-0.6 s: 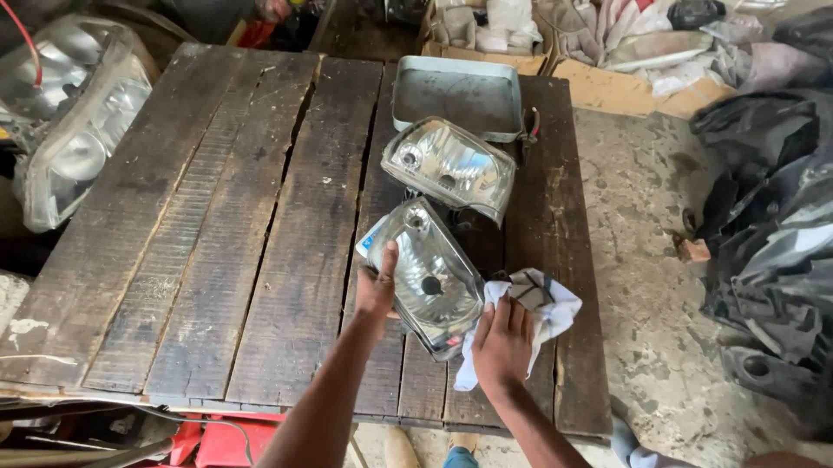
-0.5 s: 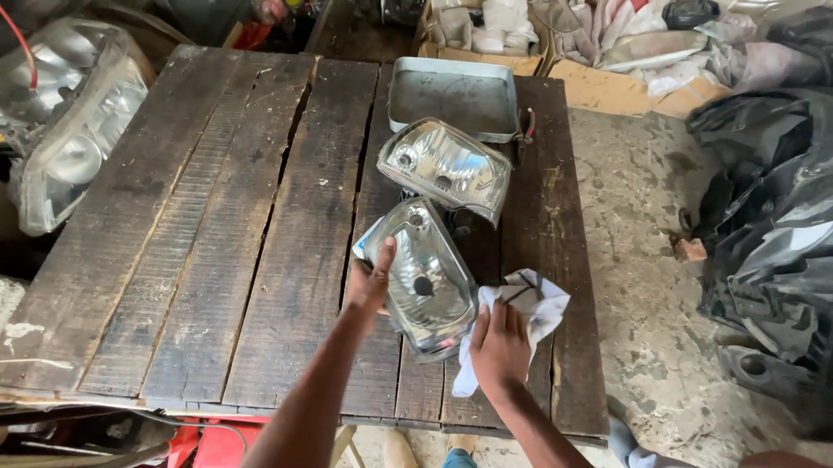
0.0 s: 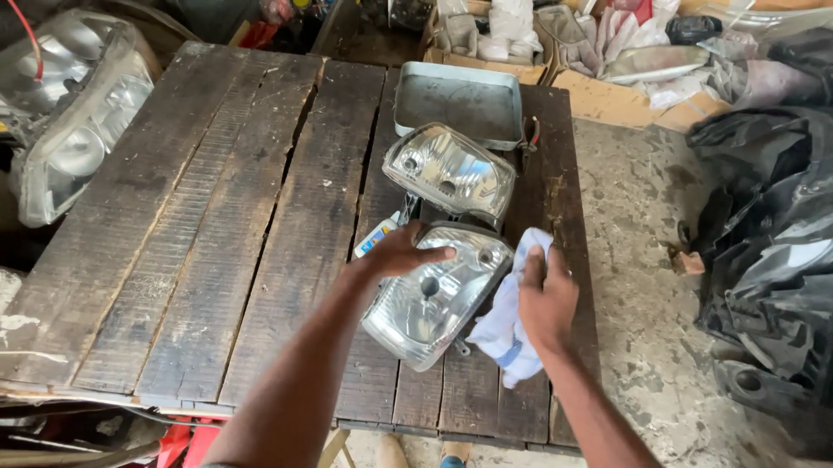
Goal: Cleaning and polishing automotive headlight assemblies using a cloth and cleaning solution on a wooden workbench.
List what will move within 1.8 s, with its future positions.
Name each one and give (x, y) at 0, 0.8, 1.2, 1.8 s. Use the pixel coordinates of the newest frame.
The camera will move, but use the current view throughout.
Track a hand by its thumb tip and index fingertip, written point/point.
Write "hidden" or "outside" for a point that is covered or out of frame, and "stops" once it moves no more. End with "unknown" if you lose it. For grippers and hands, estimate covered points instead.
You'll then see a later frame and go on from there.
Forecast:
clear-lens headlight assembly: (435, 292) (423, 295) (411, 298) (416, 297)
white cloth with blue stripes: (513, 316) (512, 320) (503, 285) (502, 289)
left hand: (462, 252)/(429, 232) (342, 231)/(361, 263) (333, 234)/(359, 270) (345, 227)/(366, 261)
right hand: (535, 252)/(533, 253) (497, 269)/(499, 271) (452, 267)/(445, 253) (444, 271)/(441, 251)

